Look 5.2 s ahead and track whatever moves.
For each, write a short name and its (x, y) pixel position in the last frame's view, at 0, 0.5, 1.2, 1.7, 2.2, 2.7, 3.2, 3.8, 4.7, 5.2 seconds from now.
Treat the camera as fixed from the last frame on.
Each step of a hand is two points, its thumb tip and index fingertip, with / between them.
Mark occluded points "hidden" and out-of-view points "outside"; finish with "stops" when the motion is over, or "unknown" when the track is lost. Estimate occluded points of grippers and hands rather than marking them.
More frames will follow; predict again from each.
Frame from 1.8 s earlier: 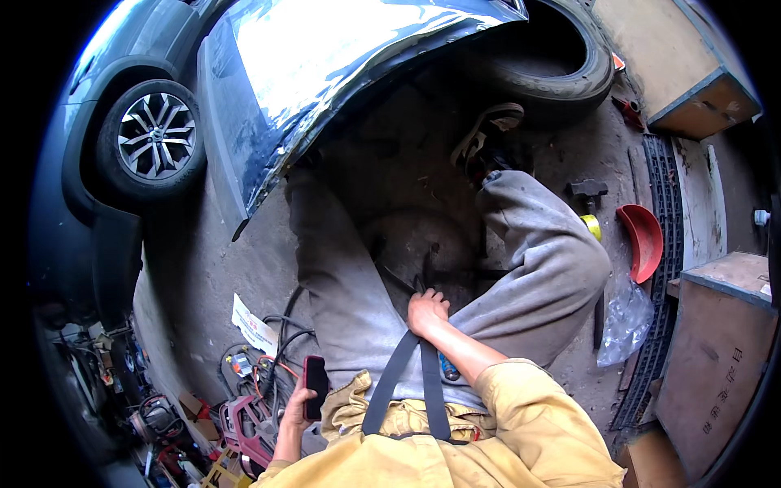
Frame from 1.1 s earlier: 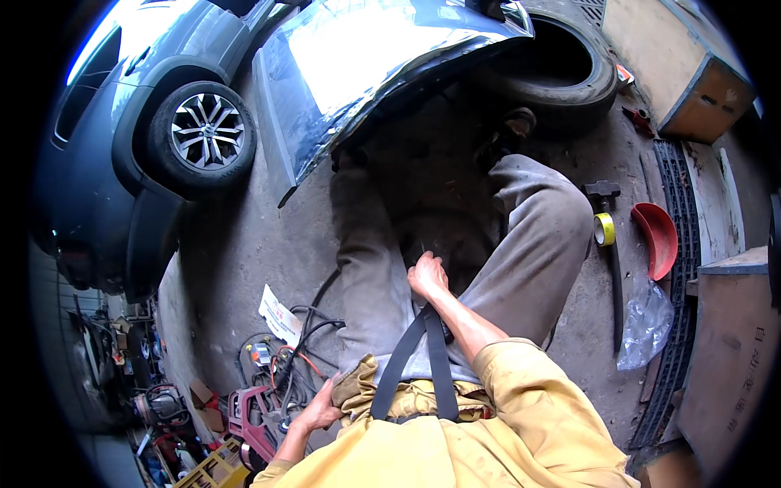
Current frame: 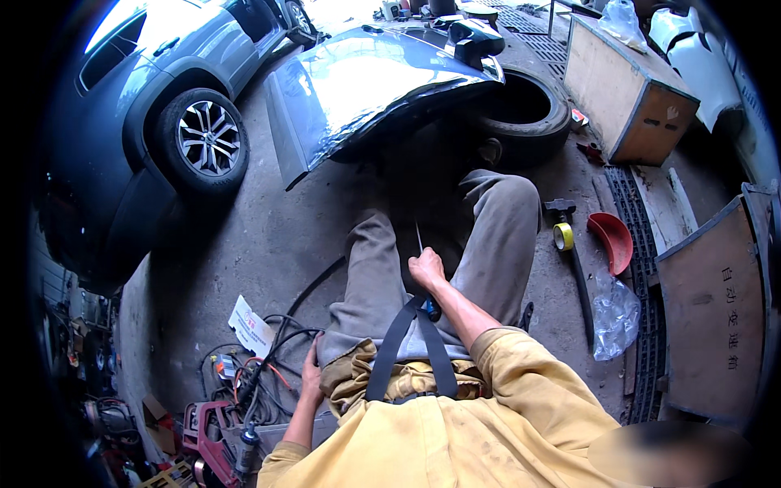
long screwdriver with blue handle: (423, 264) (429, 259) (427, 242) (417, 273) (423, 265) (432, 249) (443, 236) (445, 253) stops
left hand: (342, 359)/(323, 335) (328, 404)/(333, 379) (332, 375)/(337, 363) (323, 339)/(321, 334) (321, 342)/(322, 335) (322, 345)/(328, 337) (325, 346)/(319, 342) (396, 94)/(398, 89) (498, 95)/(496, 82) (454, 98)/(462, 79)
right hand: (415, 258)/(423, 258) (419, 254)/(429, 255) (420, 245)/(431, 243) (406, 279)/(415, 285) (416, 270)/(421, 275) (421, 255)/(424, 258) (420, 248)/(430, 244) (460, 276)/(466, 279) (473, 273)/(475, 277) (477, 279)/(487, 282)

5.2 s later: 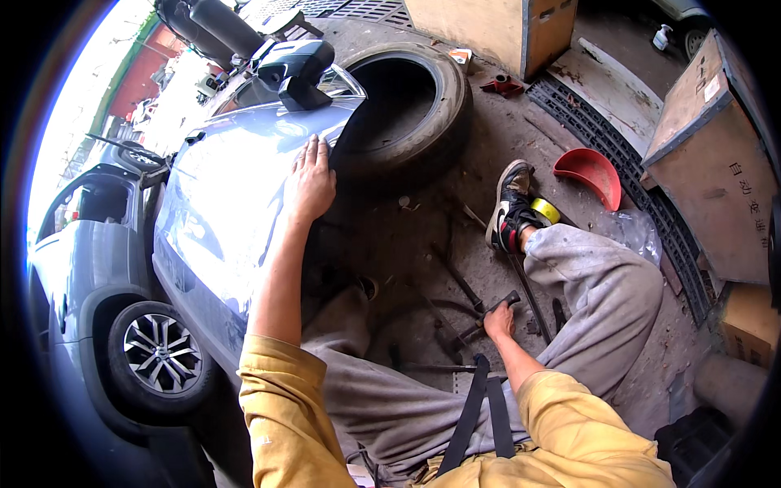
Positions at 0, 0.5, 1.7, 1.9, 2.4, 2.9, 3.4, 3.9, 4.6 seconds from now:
steel pick hammer with dark grip: (476, 327) (476, 327) (482, 336) (478, 325) (466, 281) (461, 316) (397, 246) (375, 226) (374, 229)
left hand: (330, 170)/(319, 139) (312, 190)/(311, 161) (313, 178)/(302, 162) (309, 204)/(288, 177) (303, 209)/(289, 186) (313, 160)/(308, 143) (291, 182)/(294, 169) (297, 181)/(301, 169) (285, 181)/(287, 172)
right hand: (491, 312)/(501, 305) (476, 325)/(475, 316) (484, 341)/(486, 338) (482, 328)/(484, 324) (466, 283)/(475, 280) (454, 322)/(461, 321) (379, 247)/(381, 258) (364, 215)/(364, 224) (362, 215)/(364, 222)

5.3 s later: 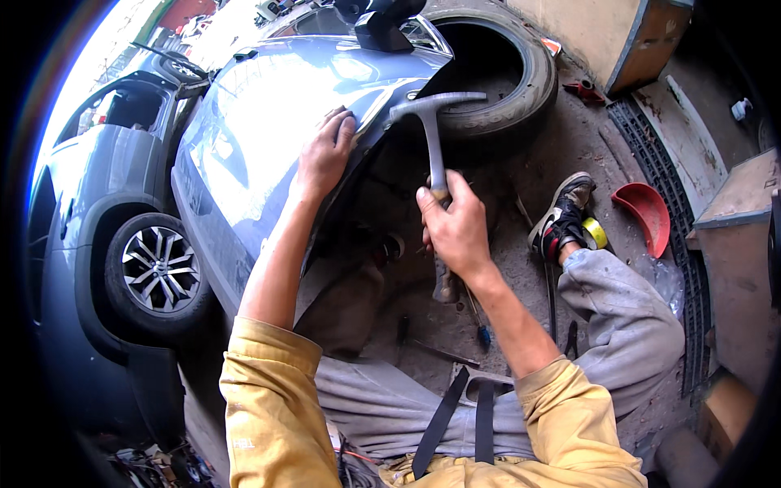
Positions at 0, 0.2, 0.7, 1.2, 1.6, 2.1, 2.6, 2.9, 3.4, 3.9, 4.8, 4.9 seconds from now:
steel pick hammer with dark grip: (438, 183) (445, 70) (472, 59) (444, 110) (444, 100) (443, 68) (437, 47) (447, 82) (431, 28) (428, 40) (443, 77) (425, 56)
left hand: (353, 123)/(348, 112) (374, 151)/(360, 108) (373, 152)/(361, 107) unknown
right hand: (420, 187)/(431, 188) (422, 94)/(437, 57) (444, 72)/(455, 58) (441, 98)/(458, 98) (437, 86)/(457, 86) (429, 74)/(453, 76) (422, 48)/(449, 60) (438, 86)/(457, 94) (412, 35)/(435, 49) (413, 54)/(435, 66) (428, 82)/(444, 87) (419, 59)/(435, 69)

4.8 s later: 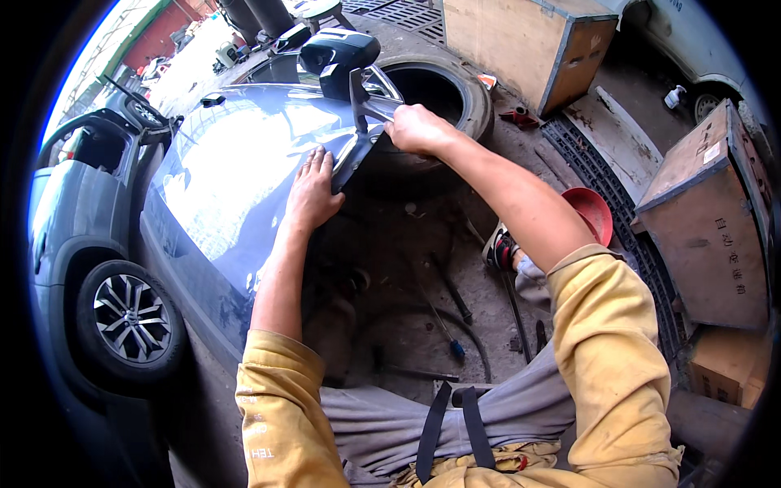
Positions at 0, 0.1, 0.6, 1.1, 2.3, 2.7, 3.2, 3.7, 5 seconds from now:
steel pick hammer with dark grip: (394, 120) (380, 103) (392, 95) (397, 108) (419, 140) (459, 262) (456, 282) (377, 206) (421, 96)
right hand: (383, 125)/(395, 129) (376, 106)/(388, 114) (383, 102)/(394, 115) (375, 105)/(393, 121) (416, 138)/(426, 151) (451, 255)/(453, 271) (450, 277)/(455, 287) (390, 193)/(377, 210) (419, 92)/(435, 112)

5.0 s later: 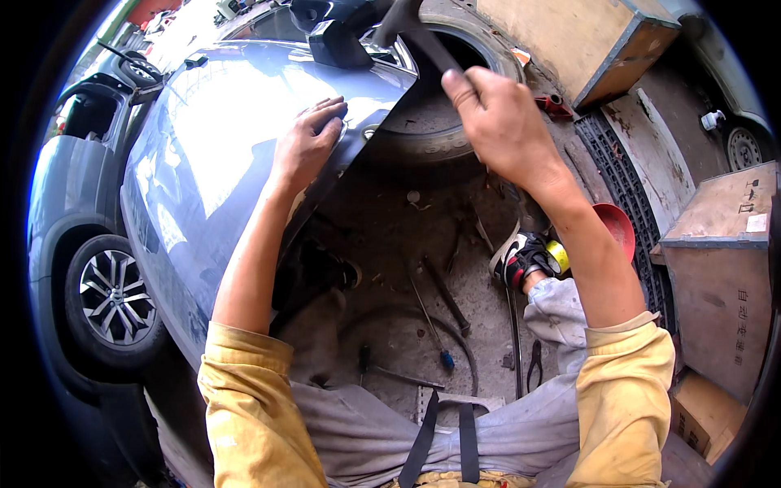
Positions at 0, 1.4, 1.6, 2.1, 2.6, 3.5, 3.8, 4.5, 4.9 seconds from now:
steel pick hammer with dark grip: (455, 78) (431, 105) (466, 91) (504, 270) (487, 338) (473, 349) (464, 356) (440, 378) (425, 382)
dented blue-grey car door with side mirror: (232, 128) (232, 128) (232, 128) (232, 128) (222, 137) (232, 136) (234, 136) (218, 160) (200, 171)
left hand: (338, 120)/(344, 103) (324, 117)/(327, 105) (326, 114)/(328, 101) (354, 126)/(346, 103) (317, 195)/(301, 175) (303, 259)/(278, 250) (287, 293)/(266, 287) (281, 357)/(264, 343) (237, 350)/(250, 336)
right hand: (453, 73)/(473, 105) (425, 103)/(443, 119) (436, 91)/(451, 116) (505, 262)/(496, 286) (479, 343)/(478, 357) (465, 358)/(462, 371) (455, 364)/(453, 376) (424, 399)/(428, 408) (410, 394)/(416, 402)

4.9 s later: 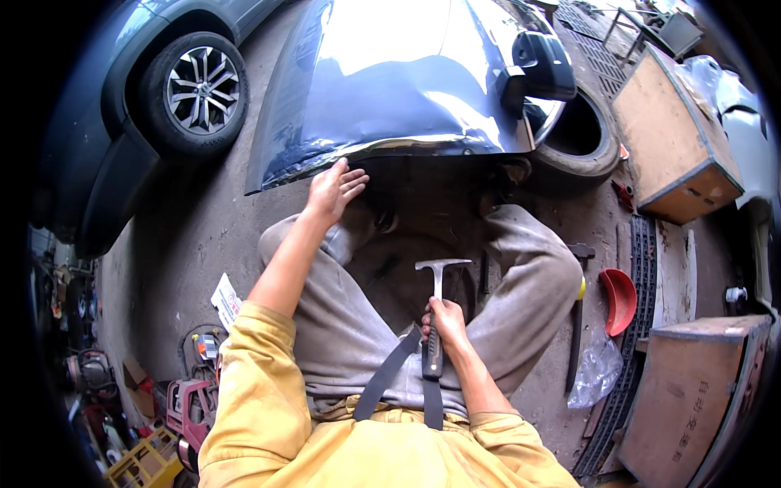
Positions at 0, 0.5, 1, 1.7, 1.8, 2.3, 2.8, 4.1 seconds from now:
long screwdriver with blue handle: (456, 284) (456, 284) (456, 284) (456, 284) (456, 284) (451, 288) (434, 280) (416, 220)
steel pick hammer with dark grip: (437, 307) (437, 297) (425, 278) (421, 289) (413, 297) stops
dented blue-grey car door with side mirror: (384, 55) (376, 103) (382, 103) (384, 96) (390, 94) (386, 92) (383, 86) (375, 91)
left hand: (343, 160)/(351, 166) (343, 168)/(361, 165) (349, 166)/(364, 160) (316, 167)/(325, 163) (316, 167)/(327, 163) (323, 163)/(335, 160) (329, 160)/(345, 161) (326, 165)/(342, 164)
right hand: (433, 297)/(430, 309) (430, 291)/(430, 299) (419, 278)/(428, 283) (420, 298)/(428, 294) (426, 293)/(440, 291) (446, 291)/(450, 294) (432, 301)/(432, 310) (433, 250)/(443, 260)

